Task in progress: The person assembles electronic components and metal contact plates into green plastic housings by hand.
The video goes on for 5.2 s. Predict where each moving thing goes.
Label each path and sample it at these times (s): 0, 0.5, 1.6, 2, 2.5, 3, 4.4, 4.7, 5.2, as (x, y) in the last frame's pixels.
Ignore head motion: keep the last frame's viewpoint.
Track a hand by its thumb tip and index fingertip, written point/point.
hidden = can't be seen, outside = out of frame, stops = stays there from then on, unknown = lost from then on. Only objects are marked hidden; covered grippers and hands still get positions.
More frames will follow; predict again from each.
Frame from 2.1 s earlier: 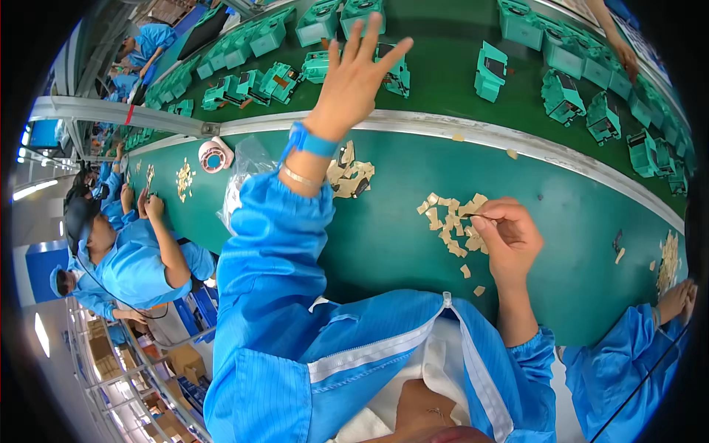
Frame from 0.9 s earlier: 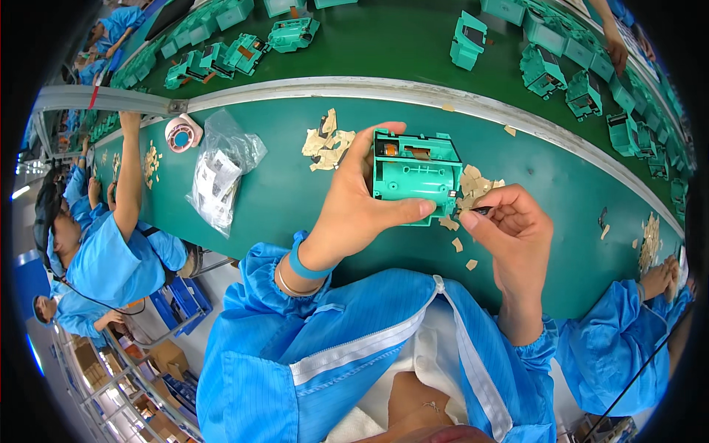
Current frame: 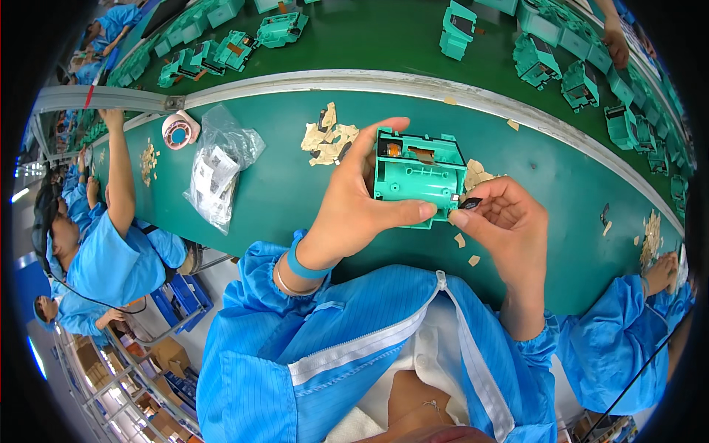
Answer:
green plastic housing: (419, 177) (410, 184) (434, 189) (437, 188) (443, 188) (435, 189) outside stops
black adhesive flex strip: (469, 204) (450, 221) (440, 222) (436, 223) (437, 218) (422, 219) hidden hidden hidden
left hand: (433, 210)/(404, 123) (412, 218)/(403, 126) (414, 211)/(426, 134) unknown
right hand: (459, 211)/(471, 195) (484, 237)/(495, 192) unknown

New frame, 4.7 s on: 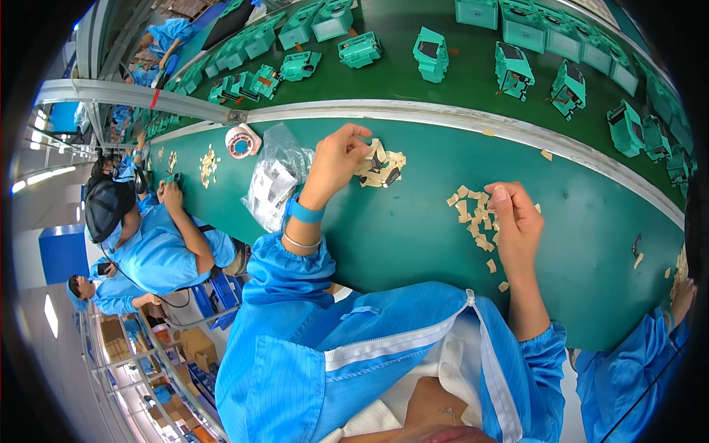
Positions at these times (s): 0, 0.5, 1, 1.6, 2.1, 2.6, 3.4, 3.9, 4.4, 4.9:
black adhesive flex strip: hidden (371, 175) (432, 216) (471, 232) (481, 241) (491, 247) (485, 262) (490, 264) (520, 258) (528, 228)
left hand: (367, 147)/(365, 138) (375, 166)/(377, 158) (428, 201)/(433, 192) (456, 236)/(464, 230) (464, 245)/(468, 236) (474, 251)/(484, 242) (474, 256)/(480, 257) (479, 262)/(483, 261) (468, 231)/(468, 226) (463, 59)/(469, 17)
right hand: (497, 190)/(488, 192) (473, 203)/(472, 203) (441, 225)/(442, 216) (473, 233)/(477, 229) (483, 248)/(489, 245) (493, 264)/(497, 252) (490, 274)/(494, 270) (495, 273)/(495, 272) (518, 258)/(532, 256) (521, 231)/(535, 223)

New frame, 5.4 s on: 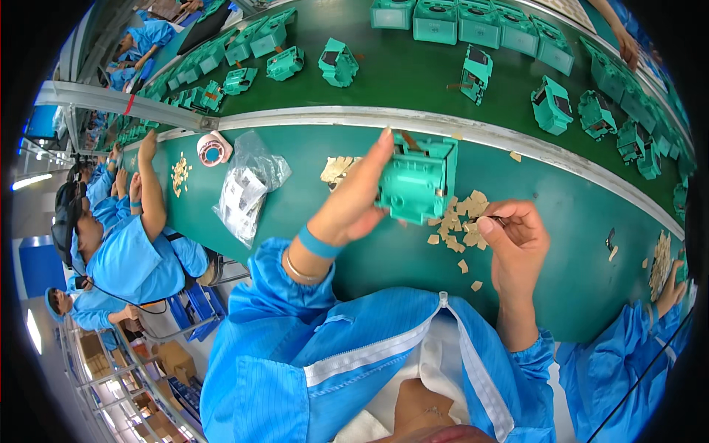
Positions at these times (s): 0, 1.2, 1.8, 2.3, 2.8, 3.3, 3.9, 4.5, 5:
green plastic housing: (418, 177) (431, 210) (440, 213) (469, 219) (489, 227) (495, 230) (522, 242) (560, 270) (563, 294)
black adhesive flex strip: (489, 219) (486, 239) (460, 243) (462, 250) (455, 249) (453, 249) (458, 250) (458, 255) (444, 250)
left hand: (383, 131)/(421, 147) (447, 244)/(412, 164) (427, 235)/(422, 165) (422, 232)/(425, 169) (413, 223)/(439, 207) (413, 225)/(437, 201) (413, 234)/(439, 200) (421, 235)/(444, 202) (409, 235)/(445, 206)
right hand: (483, 219)/(496, 210) (473, 245)/(492, 229) (520, 232)/(500, 204) (473, 246)/(488, 241) (468, 242)/(482, 243) (467, 243)/(481, 243) (453, 256)/(480, 244) (453, 259)/(480, 248) (480, 243)/(483, 233)

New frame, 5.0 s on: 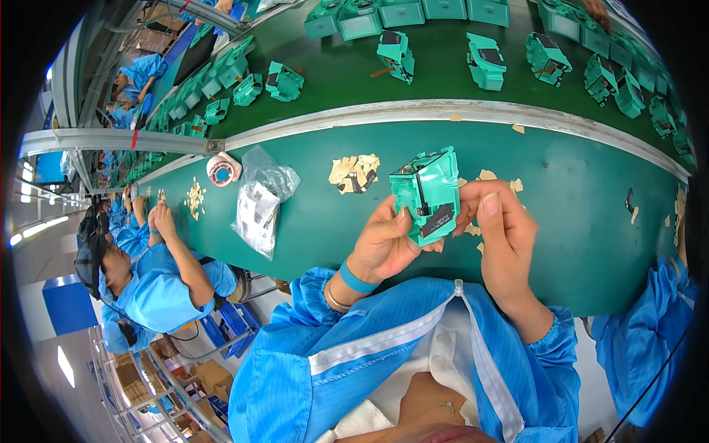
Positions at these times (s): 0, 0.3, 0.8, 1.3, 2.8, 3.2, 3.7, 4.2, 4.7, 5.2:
green plastic housing: (427, 195) (438, 174) (319, 71) (252, 94) stops
black adhesive flex strip: hidden hidden hidden hidden (453, 217) (469, 234) (486, 245) (483, 256) stops
left hand: (397, 210)/(434, 180) (411, 212)/(435, 175) (324, 74)/(309, 72) (358, 169)/(349, 162) (432, 211)/(448, 189) (452, 235)/(460, 226) (461, 255)/(473, 245) (464, 260)/(472, 251) (461, 253)/(465, 242) (464, 257)/(472, 247)
right hand: (462, 205)/(465, 196) (448, 209)/(453, 224) (505, 170)/(484, 171) (495, 178)/(483, 181) (459, 225)/(457, 218) (467, 244)/(475, 239) (480, 249)/(488, 241) (488, 261)/(487, 258) (493, 255)/(497, 250) (487, 266)/(487, 254)

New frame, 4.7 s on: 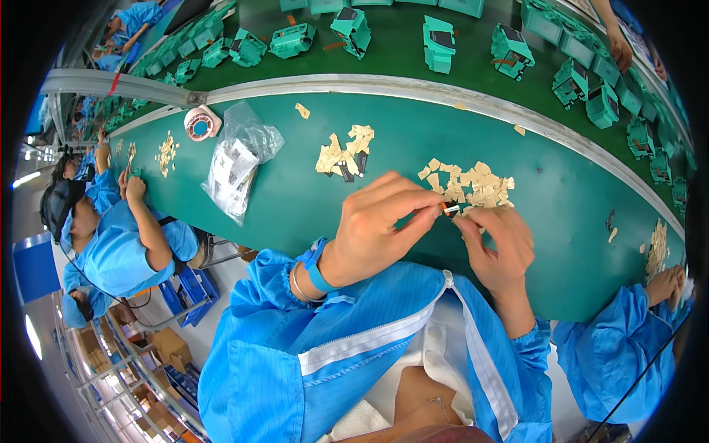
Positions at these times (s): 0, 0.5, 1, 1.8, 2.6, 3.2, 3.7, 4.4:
green plastic housing: (439, 44) (439, 44) (439, 44) (420, 42) (435, 196) (460, 215) (452, 197) (454, 201)
black adhesive flex strip: (452, 209) (449, 210) (444, 221) (498, 178) (507, 214) (507, 209) (510, 230) (505, 228)
left hand: (432, 209)/(438, 198) (435, 213)/(442, 205) (436, 209)/(443, 212) (395, 43)/(430, 27) (410, 169)/(422, 146) (405, 189)/(435, 155) (450, 233)/(432, 151) (456, 245)/(420, 151)
right hand: (460, 219)/(464, 212) (454, 225)/(457, 211) (457, 230)/(456, 219) (497, 183)/(512, 180) (505, 220)/(521, 204) (467, 252)/(530, 216) (497, 235)/(514, 221) (488, 233)/(506, 222)

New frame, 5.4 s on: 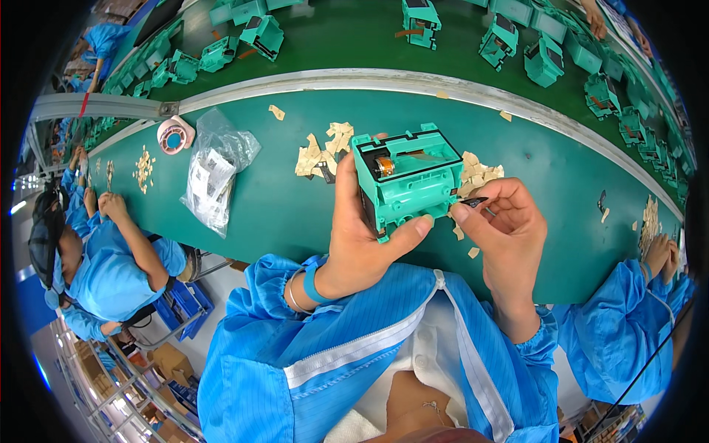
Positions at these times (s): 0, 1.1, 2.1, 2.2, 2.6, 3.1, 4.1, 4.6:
green plastic housing: (408, 177) (392, 175) (398, 175) (397, 175) (396, 175) (395, 179) (277, 22) (277, 22)
black adhesive flex strip: (472, 202) (440, 219) (431, 217) (430, 217) (427, 216) (414, 214) hidden hidden
pile of tan backing paper scraps: (476, 176) (476, 176) (476, 176) (476, 176) (476, 176) (476, 176) (459, 178) (457, 183)
left hand: (427, 225)/(378, 138) (388, 210)/(389, 135) (378, 199)/(411, 160) unknown
right hand: (456, 207)/(474, 194) (452, 216)/(469, 211) unknown

